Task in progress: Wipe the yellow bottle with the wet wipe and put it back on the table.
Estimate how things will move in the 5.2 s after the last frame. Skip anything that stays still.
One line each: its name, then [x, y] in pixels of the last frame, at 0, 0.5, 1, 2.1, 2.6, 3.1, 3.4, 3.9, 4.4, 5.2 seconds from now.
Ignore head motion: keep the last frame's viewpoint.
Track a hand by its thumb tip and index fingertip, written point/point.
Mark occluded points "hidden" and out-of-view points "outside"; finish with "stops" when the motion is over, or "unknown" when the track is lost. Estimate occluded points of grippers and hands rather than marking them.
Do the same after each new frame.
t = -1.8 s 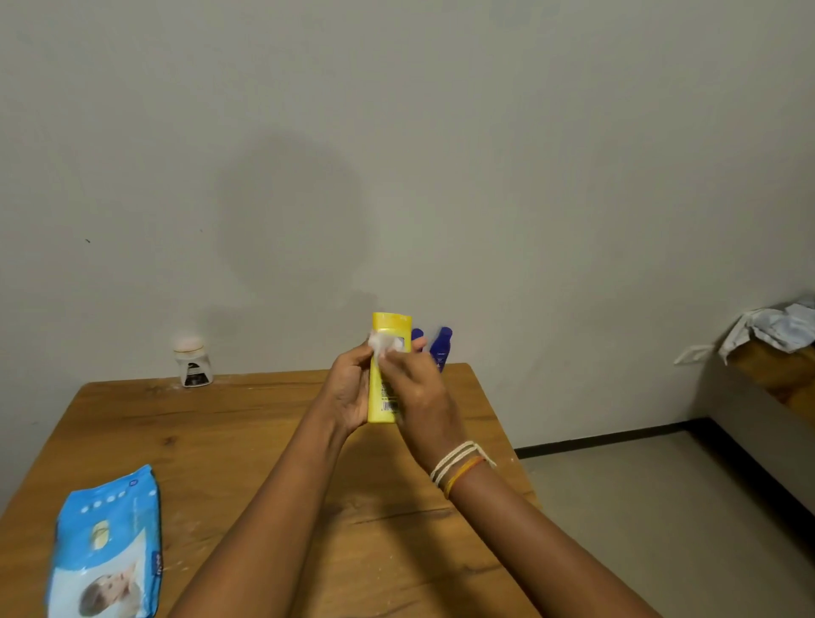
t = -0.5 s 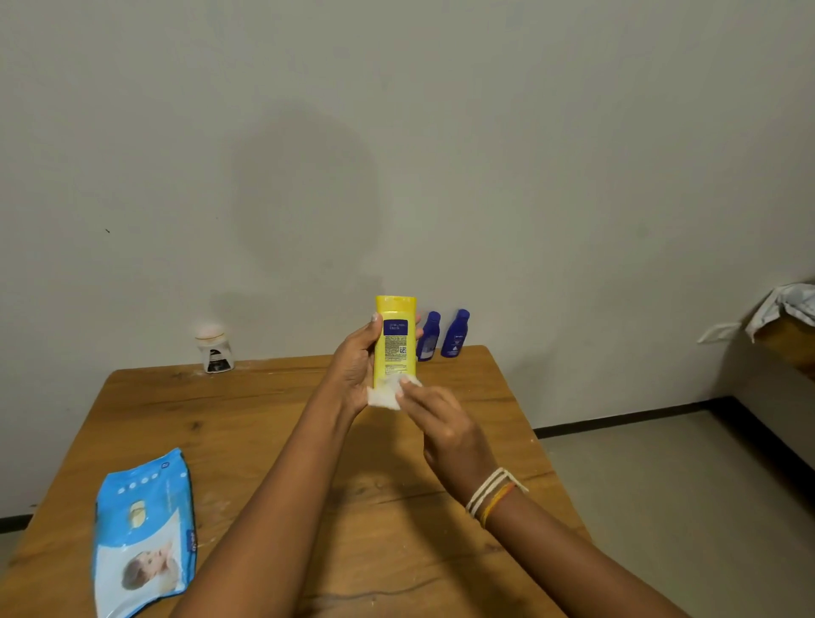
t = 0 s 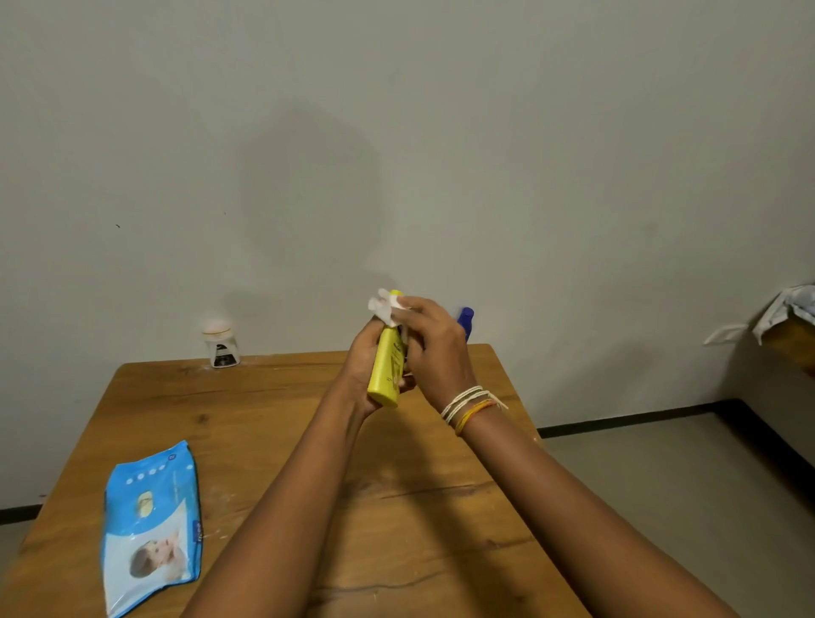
yellow lotion bottle: [388, 354] [388, 358] [366, 353] [370, 361] [367, 367] [359, 378] [350, 372] [304, 333] [262, 341] [264, 338]
white wet wipe: [386, 307] [404, 324] [390, 395] [370, 298] [362, 319] [351, 324] [365, 354] [327, 353] [277, 357] [282, 362]
left hand: [391, 307]/[421, 328] [381, 314]/[418, 320] [340, 328]/[382, 334] [381, 341]/[384, 336] [379, 352]/[383, 347] [372, 358]/[372, 348] [353, 350]/[357, 342] [306, 346]/[297, 333] [258, 357]/[256, 349] [251, 368]/[238, 360]
right hand: [415, 326]/[401, 302] [436, 338]/[420, 319] [424, 397]/[404, 378] [394, 307]/[379, 291] [377, 344]/[373, 318] [377, 343]/[363, 323] [368, 349]/[368, 331] [317, 348]/[313, 343] [277, 353]/[277, 347] [281, 360]/[287, 357]

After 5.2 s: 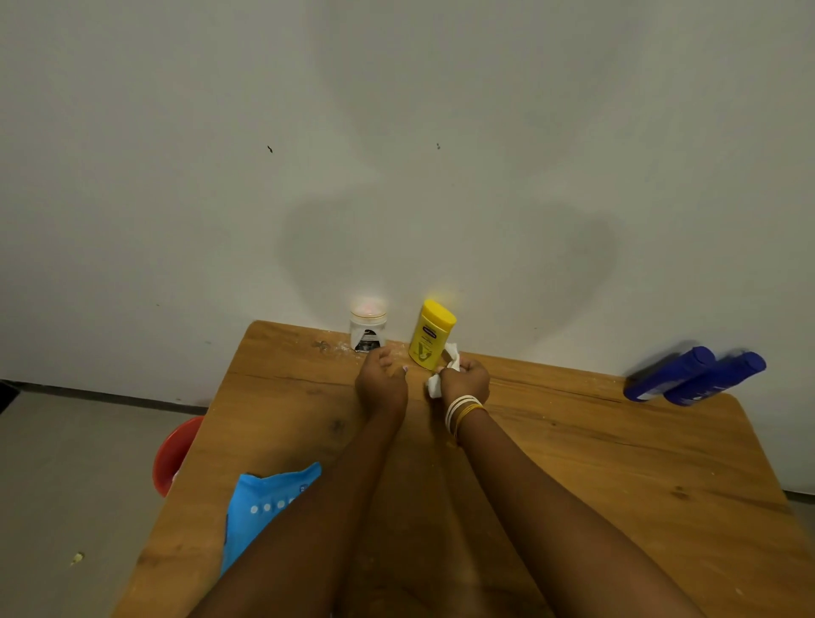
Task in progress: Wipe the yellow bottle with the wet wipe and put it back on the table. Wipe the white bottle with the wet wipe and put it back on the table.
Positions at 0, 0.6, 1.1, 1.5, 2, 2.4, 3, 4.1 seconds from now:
white bottle with black label: [368, 327] [369, 322] [370, 358] [402, 480] outside outside outside outside
white wet wipe: [443, 370] [436, 387] [427, 415] [472, 511] outside outside outside outside
left hand: [403, 370]/[388, 352] [399, 331]/[350, 320] [391, 352]/[359, 349] [426, 451]/[413, 451] outside outside outside/[555, 617] outside
right hand: [443, 368]/[449, 363] [438, 378]/[447, 379] [429, 402]/[431, 402] [476, 484]/[451, 479] outside outside outside outside

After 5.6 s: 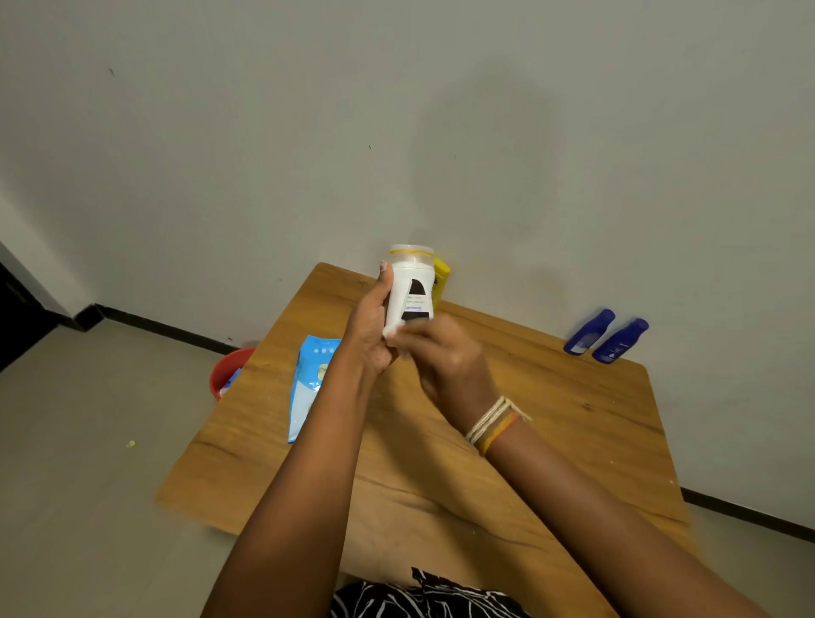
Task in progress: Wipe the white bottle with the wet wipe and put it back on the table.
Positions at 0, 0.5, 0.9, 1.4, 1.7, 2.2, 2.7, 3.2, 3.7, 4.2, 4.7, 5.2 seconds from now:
white bottle with black label: [410, 292] [441, 293] [459, 317] [453, 323] [448, 333] [458, 347] [450, 353] [435, 350] [429, 345] [417, 337] [436, 323] [433, 328]
white wet wipe: [395, 333] [423, 334] [471, 274] [490, 315] [453, 311] [465, 299] [468, 310] [471, 342] [467, 371] [418, 373] [448, 287] [459, 290]
left hand: [391, 265]/[427, 286] [420, 268]/[457, 290] [442, 274]/[478, 291] [454, 280]/[467, 303] [445, 277]/[483, 300] [454, 292]/[485, 307] [437, 301]/[472, 331] [419, 308]/[448, 331] [417, 296]/[448, 314] [400, 306]/[422, 315] [456, 318]/[458, 308] [451, 317]/[456, 315]
right hand: [412, 337]/[401, 329] [450, 349]/[429, 334] [494, 290]/[474, 270] [517, 331]/[489, 305] [468, 343]/[451, 315] [483, 313]/[477, 287] [482, 322]/[472, 294] [495, 352]/[472, 332] [492, 367]/[469, 350] [435, 382]/[424, 363] [458, 285]/[448, 274] [472, 295]/[459, 273]

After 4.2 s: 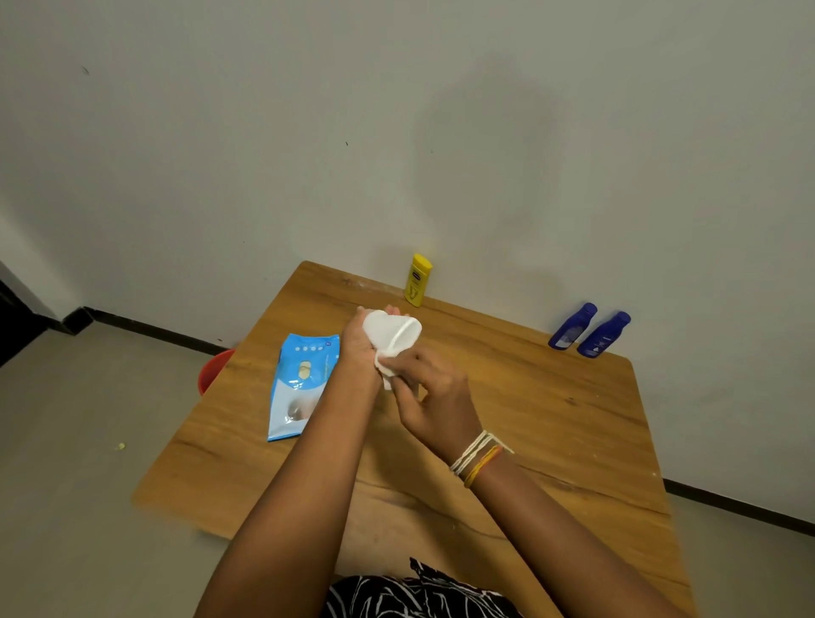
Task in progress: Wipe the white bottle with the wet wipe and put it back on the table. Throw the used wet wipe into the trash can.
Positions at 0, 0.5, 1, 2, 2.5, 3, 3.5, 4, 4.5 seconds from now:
white bottle with black label: [390, 331] [405, 317] [404, 322] [389, 271] [375, 273] stops
white wet wipe: [385, 366] [416, 280] [426, 282] [404, 288] [379, 291] [380, 300] [400, 325] [442, 388] [414, 409]
left hand: [373, 301]/[394, 309] [426, 312]/[427, 301] [422, 310]/[426, 309] [392, 279]/[384, 261] [366, 276]/[365, 268] [367, 285]/[357, 270] [399, 307]/[400, 311] [434, 375]/[437, 369] [400, 385]/[406, 397]
right hand: [403, 375]/[391, 356] [426, 278]/[417, 267] [440, 288]/[426, 266] [393, 277]/[393, 272] [375, 280]/[378, 274] [377, 288]/[393, 290] [404, 314]/[408, 313] [456, 378]/[456, 376] [436, 384]/[424, 384]

